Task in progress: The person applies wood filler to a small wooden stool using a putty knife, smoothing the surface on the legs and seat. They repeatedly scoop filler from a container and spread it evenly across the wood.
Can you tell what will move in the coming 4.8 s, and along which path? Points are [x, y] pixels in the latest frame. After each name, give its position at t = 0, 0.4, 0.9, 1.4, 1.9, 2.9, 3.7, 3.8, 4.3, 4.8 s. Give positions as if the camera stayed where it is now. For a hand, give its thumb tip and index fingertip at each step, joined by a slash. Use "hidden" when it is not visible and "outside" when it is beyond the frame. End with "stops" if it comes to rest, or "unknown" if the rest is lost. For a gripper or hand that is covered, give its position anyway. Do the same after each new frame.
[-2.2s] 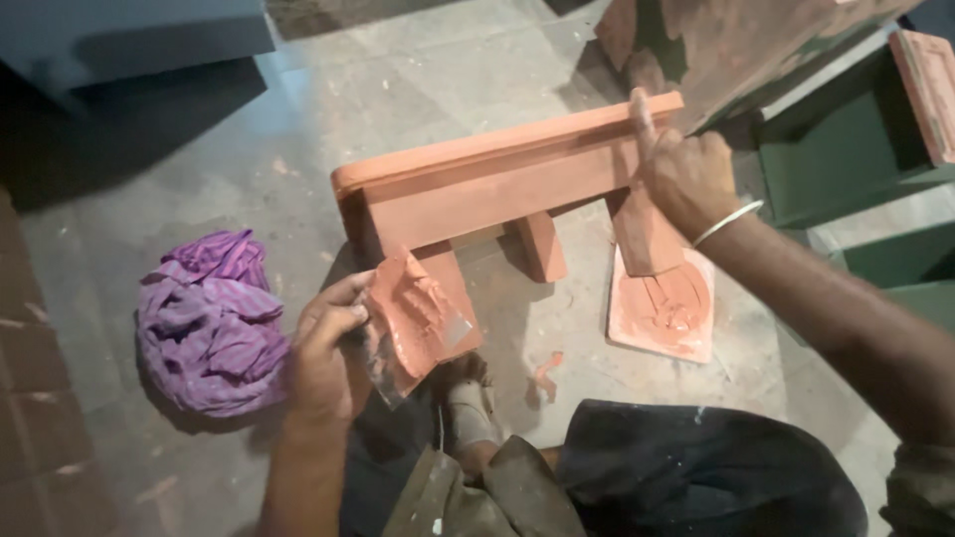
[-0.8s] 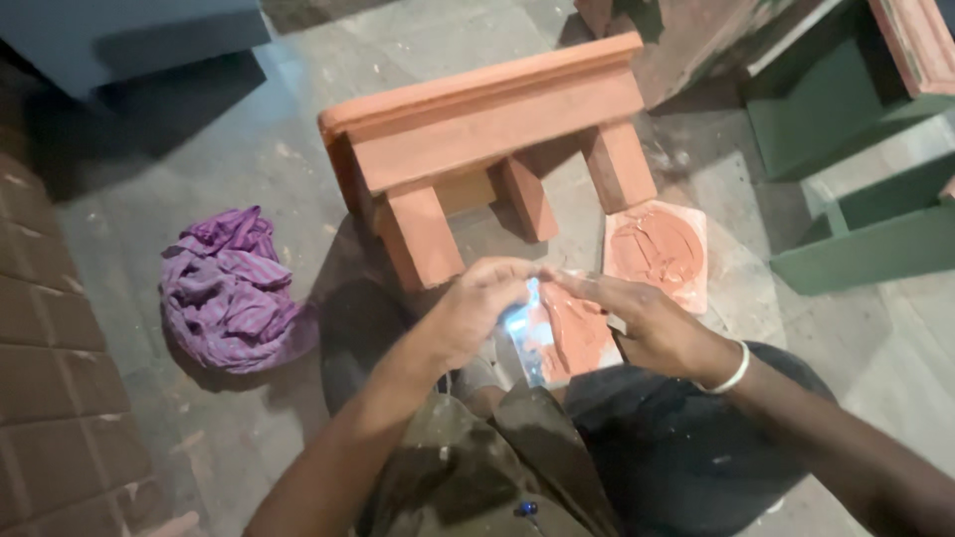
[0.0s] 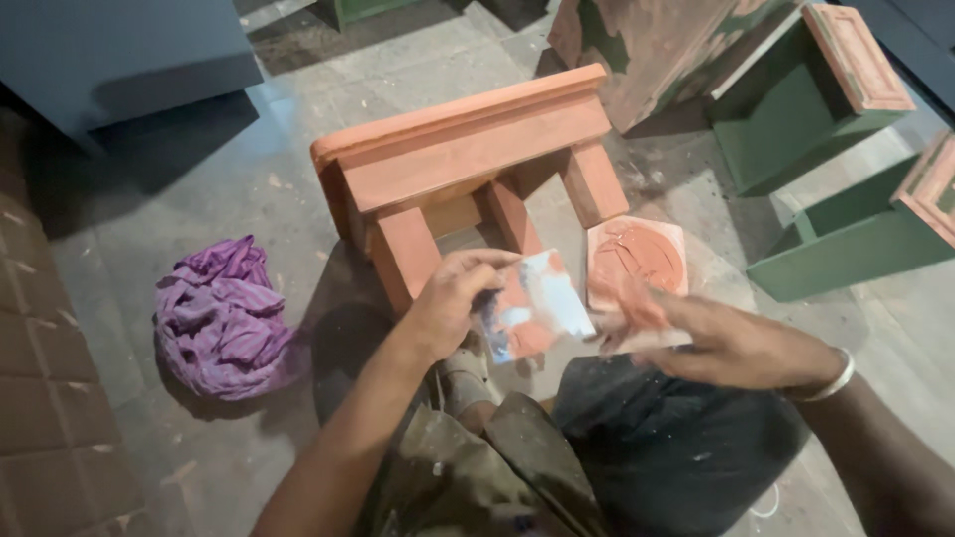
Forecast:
small wooden stool: [472, 173] [472, 173] [472, 173] [472, 173] [472, 173] [472, 173] [428, 239] [422, 243] [429, 230] [466, 147]
flat metal putty scraper: [534, 306] [568, 293] [622, 300] [612, 252] [700, 163] [649, 245] hidden hidden hidden [616, 262]
left hand: [501, 279]/[527, 268] [535, 258]/[562, 242] [587, 258]/[619, 241] [570, 216]/[596, 197] [651, 194]/[657, 190] [591, 261]/[592, 268] [327, 296]/[313, 288] [321, 289]/[306, 280] [336, 268]/[317, 244] [451, 175]/[440, 112]
right hand: [637, 360]/[586, 291] [636, 313]/[616, 242] [638, 347]/[669, 225] [683, 266]/[666, 216] [697, 191]/[690, 183] [652, 243]/[655, 239] [607, 258]/[615, 260] [600, 262]/[608, 264] [608, 256]/[615, 260] [615, 257]/[621, 263]

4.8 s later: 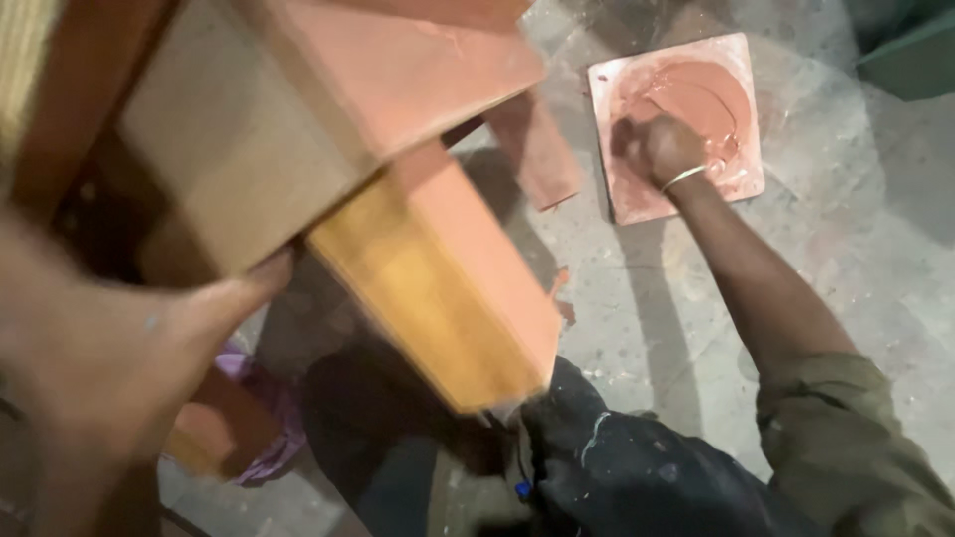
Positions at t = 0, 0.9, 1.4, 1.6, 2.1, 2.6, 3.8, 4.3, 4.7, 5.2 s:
small wooden stool: [306, 142] [210, 250] [188, 192] [104, 230] [20, 335] outside outside [17, 380] [28, 346] [113, 258]
flat metal putty scraper: [630, 142] [637, 125] outside [176, 61] outside outside outside [38, 311] [122, 186] outside
left hand: [277, 263]/[174, 169] [420, 147]/outside outside outside outside outside outside outside outside outside
right hand: [628, 136]/[637, 139] [645, 109]/[657, 127] [652, 47]/outside [214, 128]/[199, 92] [82, 452]/outside outside outside [96, 307]/outside [127, 196]/[153, 171] outside

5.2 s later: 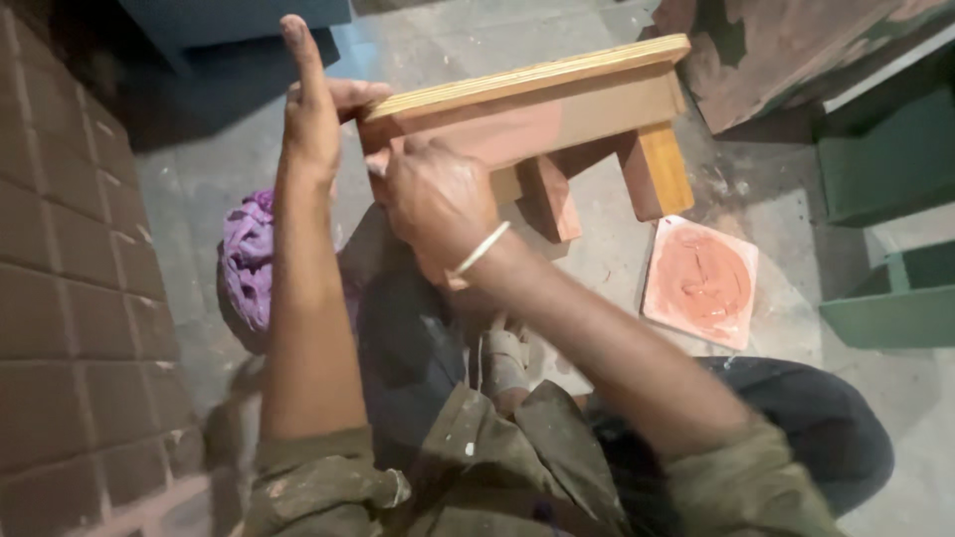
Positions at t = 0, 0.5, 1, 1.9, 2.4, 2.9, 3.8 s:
small wooden stool: [525, 142] [546, 148] [530, 147] [516, 149] [511, 149] [515, 150] [519, 146]
flat metal putty scraper: [382, 170] [585, 148] [578, 131] [665, 111] [658, 93] [642, 111] [627, 106]
left hand: [280, 35]/[380, 90] [510, 58]/[475, 84] [520, 41]/[481, 90] [551, 74]/[555, 85] [550, 69]/[554, 78] [549, 72]/[551, 76] [585, 65]/[544, 86]
right hand: [400, 187]/[403, 181] [605, 167]/[594, 138] [578, 123]/[576, 96] [682, 131]/[663, 104] [675, 104]/[659, 80] [654, 138]/[643, 87] [651, 123]/[629, 97]

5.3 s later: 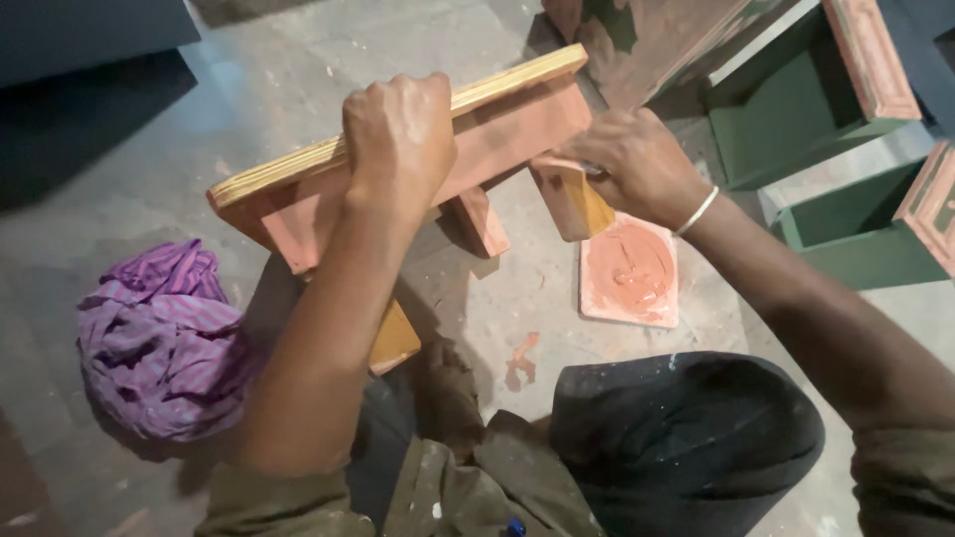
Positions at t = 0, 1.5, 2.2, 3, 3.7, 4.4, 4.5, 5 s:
small wooden stool: [421, 186] [441, 170] [442, 174] [418, 166] [426, 164] [431, 168] [436, 159] [424, 160]
flat metal putty scraper: [564, 166] [361, 258] [368, 293] [393, 350] [397, 301] [342, 274] [383, 328] [642, 136]
left hand: [422, 113]/[430, 110] [314, 129]/[280, 136] [310, 143]/[274, 138] [293, 143]/[266, 141] [291, 140]/[244, 132] [289, 139]/[254, 136] [288, 137]/[256, 131] [439, 109]/[412, 70]
right hand: [592, 168]/[560, 149] [402, 263]/[347, 238] [369, 308]/[362, 291] [398, 335]/[369, 322] [426, 310]/[376, 291] [371, 292]/[358, 273] [394, 336]/[373, 319] [640, 154]/[622, 123]

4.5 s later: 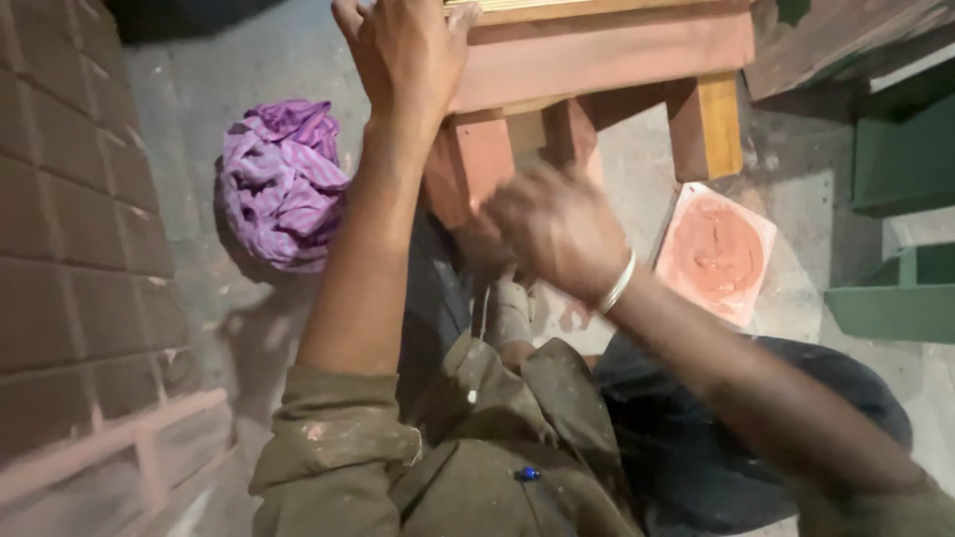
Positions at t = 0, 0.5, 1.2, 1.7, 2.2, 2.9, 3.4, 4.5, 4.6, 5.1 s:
small wooden stool: [589, 78] [573, 80] [561, 72] [549, 68] [544, 68] [545, 63] [541, 64] [540, 67] [533, 67] [589, 122]
flat metal putty scraper: [492, 216] [793, 118] [741, 114] [729, 109] [738, 121] [740, 98] [743, 105] [703, 187] [718, 192] [633, 223]
left hand: [465, 13]/outside [605, 33]/outside [618, 27]/[603, 4] [618, 39]/[601, 4] [619, 30]/[604, 9] [621, 25]/[609, 10] [623, 32]/outside [605, 30]/[594, 10] [604, 35]/[595, 7] [599, 278]/[596, 260]
right hand: [500, 226]/[487, 205] [784, 136]/[777, 100] [746, 132]/[741, 97] [748, 122]/[737, 93] [743, 142]/[728, 102] [760, 125]/[746, 91] [757, 124]/[740, 84] [724, 188]/[704, 159] [731, 198]/[710, 170] [662, 245]/[649, 227]

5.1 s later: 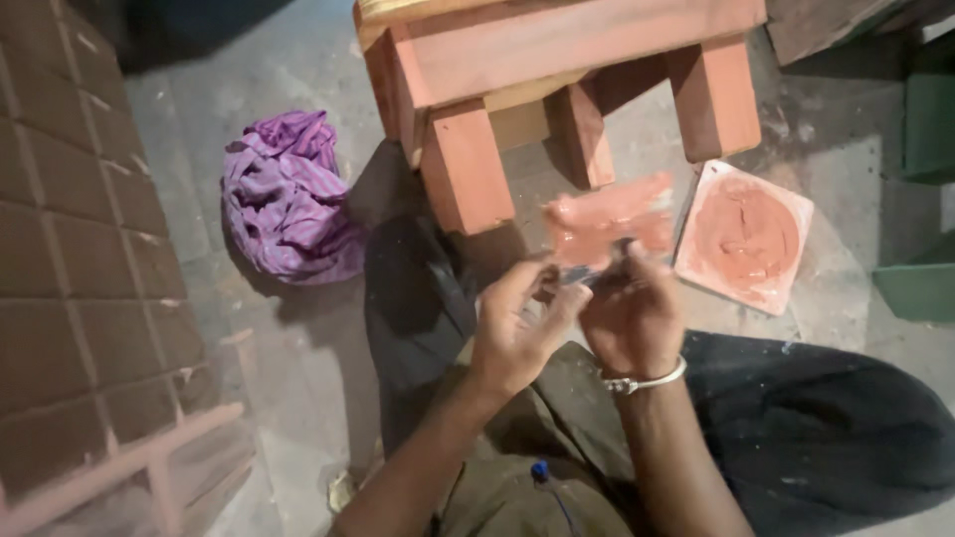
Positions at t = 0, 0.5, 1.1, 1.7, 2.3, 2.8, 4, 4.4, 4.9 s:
flat metal putty scraper: [609, 227] [463, 308] [408, 309] [369, 314] [438, 375] [503, 381] [574, 144] [590, 153] [586, 156]
left hand: [571, 286]/[573, 267] [420, 301]/[437, 284] [358, 307]/[378, 284] [330, 309]/[347, 280] [402, 333]/[430, 310] [479, 350]/[513, 329] [531, 127]/[561, 100] [547, 124]/[583, 97] [541, 121]/[574, 98]
right hand: [643, 246]/[629, 229] [548, 333]/[509, 301] [453, 306]/[461, 255] [455, 313]/[458, 253] [484, 369]/[464, 312] [575, 361]/[549, 325] [732, 139]/[711, 91] outside outside

